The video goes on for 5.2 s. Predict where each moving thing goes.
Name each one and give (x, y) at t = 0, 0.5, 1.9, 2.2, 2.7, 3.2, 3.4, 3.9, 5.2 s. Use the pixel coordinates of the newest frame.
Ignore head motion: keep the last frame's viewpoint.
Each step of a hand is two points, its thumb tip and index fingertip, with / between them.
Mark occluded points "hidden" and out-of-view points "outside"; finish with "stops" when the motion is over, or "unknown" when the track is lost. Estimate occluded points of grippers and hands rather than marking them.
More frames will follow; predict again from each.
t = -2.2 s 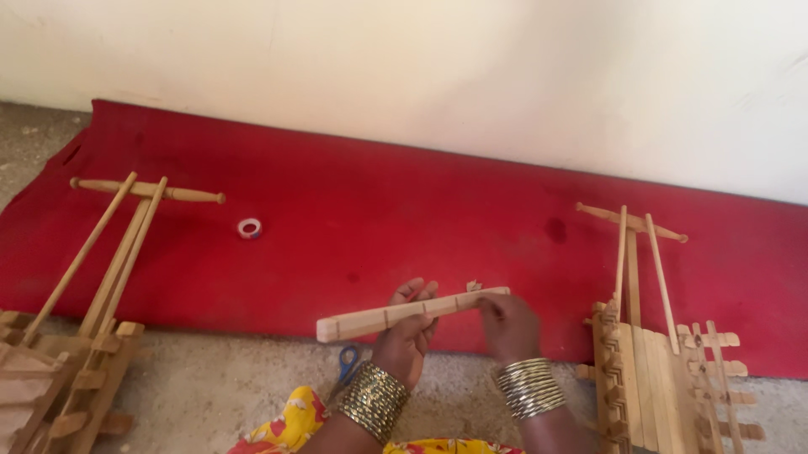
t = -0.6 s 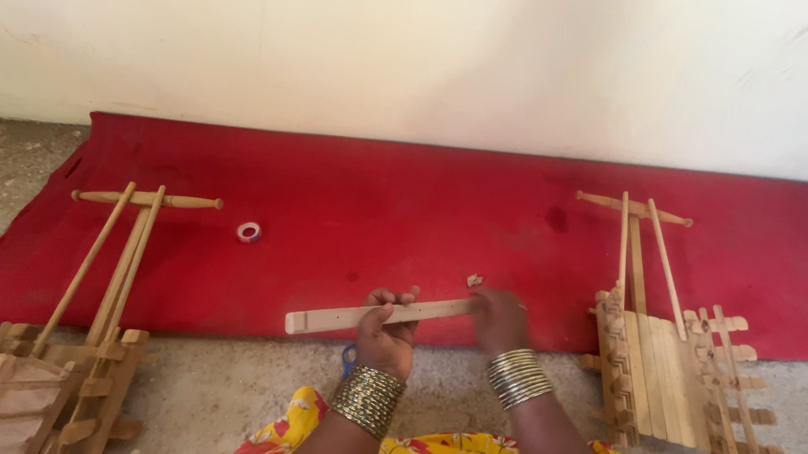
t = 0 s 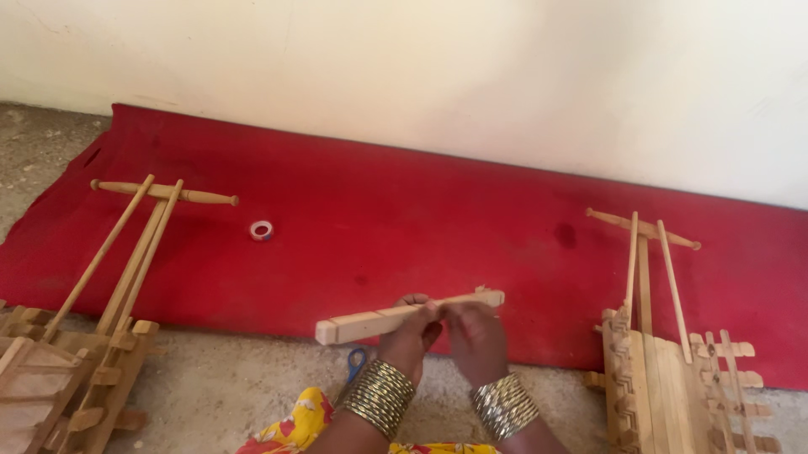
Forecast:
carved wooden stick: (412, 315) (419, 316) (406, 318) (391, 307) (396, 315) (390, 311) (400, 313) (393, 305) (425, 312)
left hand: (429, 305)/(424, 300) (442, 324)/(433, 304) (421, 326)/(411, 305) (405, 310)/(392, 297) (419, 323)/(407, 303) (409, 317)/(394, 301) (415, 321)/(405, 303) (395, 289)/(398, 291) (433, 307)/(421, 297)
right hand: (453, 314)/(450, 310) (488, 306)/(486, 300) (451, 315)/(449, 306) (443, 326)/(437, 317) (479, 307)/(475, 302) (494, 305)/(492, 298) (503, 303)/(504, 300) (499, 302)/(500, 298) (469, 323)/(464, 311)

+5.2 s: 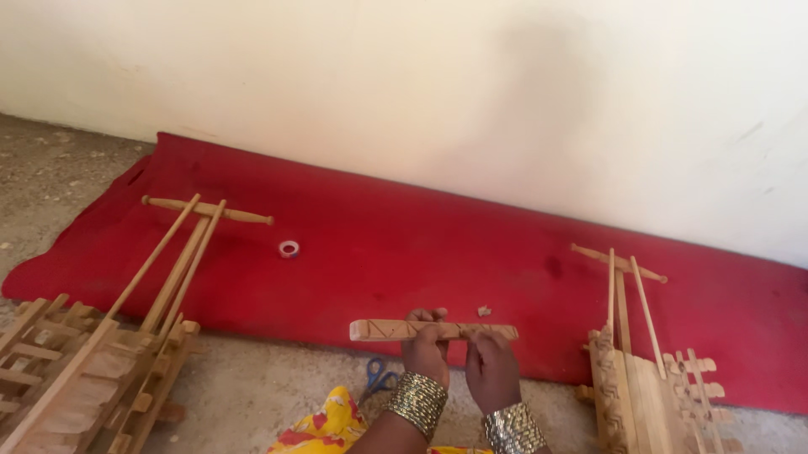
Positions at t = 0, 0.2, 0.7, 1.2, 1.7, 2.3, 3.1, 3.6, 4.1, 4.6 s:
carved wooden stick: (433, 332) (442, 327) (448, 348) (419, 347) (434, 328) (418, 354) (413, 342) (420, 342) (418, 341) (427, 343)
left hand: (440, 328)/(429, 317) (438, 307)/(442, 309) (450, 324)/(465, 338) (406, 330)/(424, 334) (433, 309)/(439, 312) (423, 340)/(424, 344) (406, 328)/(415, 333) (416, 329)/(428, 328) (417, 330)/(429, 325) (432, 337)/(438, 329)
right hand: (472, 342)/(467, 332) (480, 332)/(478, 325) (502, 356)/(500, 349) (473, 340)/(467, 329) (481, 337)/(477, 326) (451, 354)/(447, 341) (472, 339)/(463, 331) (458, 352)/(450, 340) (439, 358)/(437, 338) (467, 348)/(462, 331)

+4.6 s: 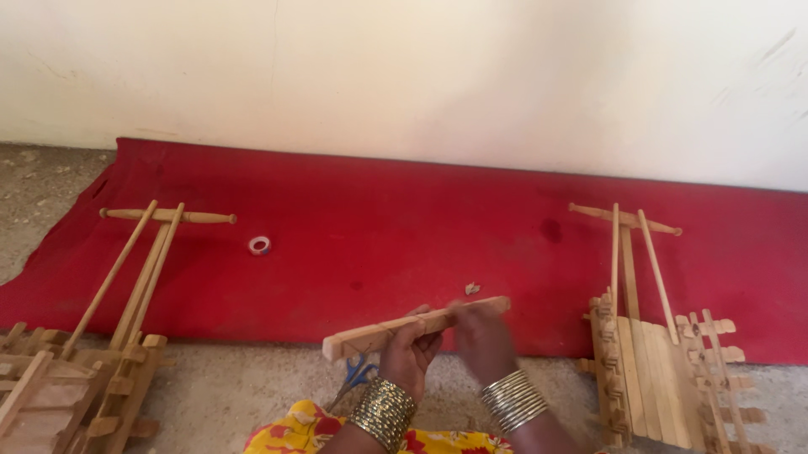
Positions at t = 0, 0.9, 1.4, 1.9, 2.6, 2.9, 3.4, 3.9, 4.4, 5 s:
carved wooden stick: (417, 325) (414, 326) (415, 328) (411, 330) (411, 327) (412, 325) (405, 324) (409, 325) (410, 328) (396, 320)
left hand: (420, 319)/(429, 309) (419, 328)/(419, 313) (420, 336)/(421, 315) (414, 325)/(417, 312) (417, 319)/(413, 303) (416, 327)/(409, 309) (406, 324)/(396, 305) (408, 325)/(402, 309) (418, 330)/(414, 311) (409, 300)/(414, 307)
right hand: (462, 326)/(455, 308) (486, 310)/(483, 306) (447, 332)/(441, 324) (440, 334)/(435, 322) (446, 336)/(438, 323) (493, 312)/(489, 305) (490, 307)/(486, 298) (457, 322)/(448, 310) (441, 327)/(431, 315) (469, 308)/(463, 304)

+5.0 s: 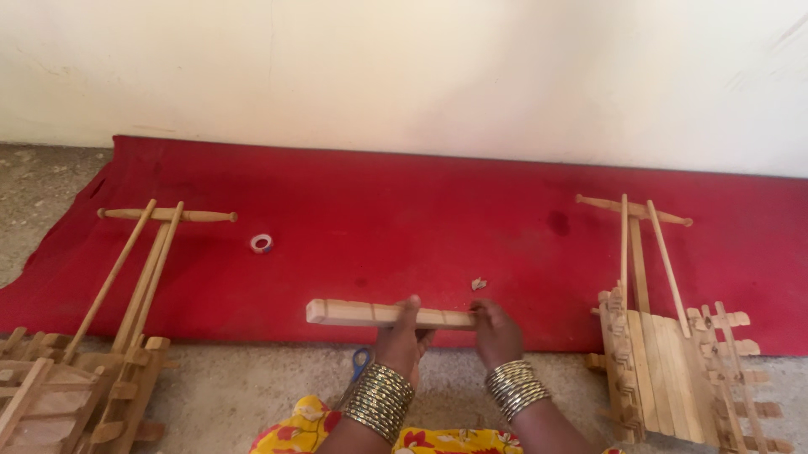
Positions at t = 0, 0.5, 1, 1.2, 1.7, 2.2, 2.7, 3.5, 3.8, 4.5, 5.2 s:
carved wooden stick: (400, 317) (397, 317) (402, 318) (406, 318) (399, 313) (385, 319) (381, 318) (328, 284) (322, 286) (412, 289) (441, 301)
left hand: (414, 296)/(418, 303) (407, 297)/(413, 297) (415, 302)/(416, 298) (420, 305)/(421, 300) (414, 312)/(405, 298) (396, 309)/(386, 303) (394, 313)/(385, 303) (389, 295)/(388, 293) (361, 292)/(369, 294) (405, 295)/(424, 294) (429, 300)/(451, 308)
right hand: (475, 304)/(468, 299) (469, 316)/(469, 286) (484, 311)/(478, 283) (461, 322)/(458, 289) (480, 313)/(475, 291) (475, 317)/(473, 288) (464, 313)/(461, 297) (433, 341)/(432, 322) (428, 339)/(429, 327) (442, 328)/(434, 315) (457, 320)/(461, 303)

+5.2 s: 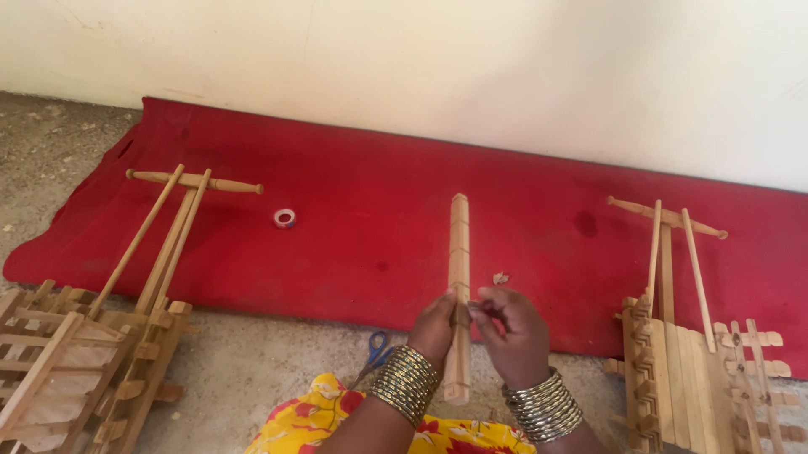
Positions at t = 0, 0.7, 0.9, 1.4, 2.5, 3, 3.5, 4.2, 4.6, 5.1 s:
carved wooden stick: (460, 293) (435, 286) (451, 297) (435, 290) (474, 330) (474, 334) (439, 304) (453, 328) (447, 310) (422, 301)
left hand: (448, 291)/(469, 300) (423, 287)/(447, 296) (438, 294)/(458, 303) (425, 287)/(446, 299) (466, 319)/(480, 329) (465, 326)/(470, 351) (434, 297)/(445, 317) (453, 303)/(466, 322) (450, 307)/(459, 308) (448, 294)/(449, 312)
right hand: (477, 313)/(482, 296) (455, 334)/(444, 324) (467, 319)/(457, 321) (453, 325)/(444, 316) (501, 300)/(493, 292) (525, 284)/(520, 284) (451, 325)/(442, 312) (467, 317)/(462, 312) (477, 312)/(468, 300) (469, 315)/(466, 307)

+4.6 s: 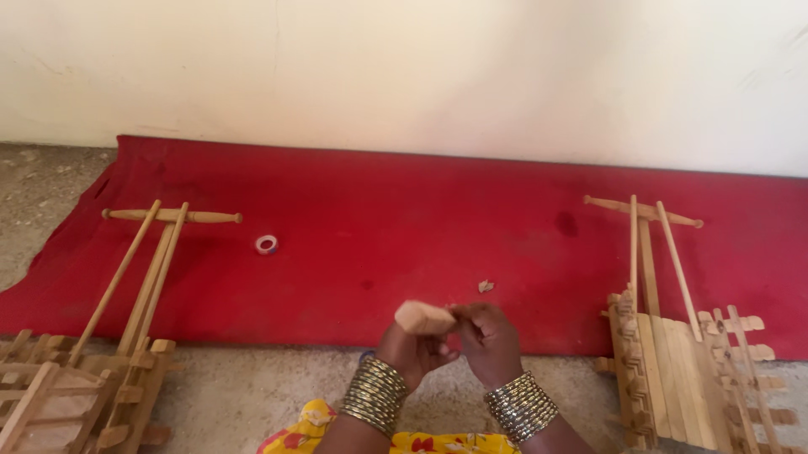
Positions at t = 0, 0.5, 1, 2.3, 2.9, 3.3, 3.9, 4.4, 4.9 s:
carved wooden stick: (436, 322) (411, 315) (408, 317) (423, 317) (420, 321) (411, 319) stops
left hand: (438, 318)/(448, 318) (435, 306)/(440, 323) (428, 306)/(430, 303) (436, 312)/(443, 302) (436, 317)/(434, 301) (433, 318)/(424, 304) (425, 306)/(421, 307) (430, 306)/(427, 303) (435, 308)/(435, 311)
right hand: (465, 321)/(455, 310) (459, 324)/(456, 317) (496, 304)/(494, 299) (513, 305)/(508, 298) (500, 306)/(498, 301) (474, 317)/(469, 310) (465, 326)/(458, 317) (447, 330)/(440, 321) (454, 327)/(448, 319)

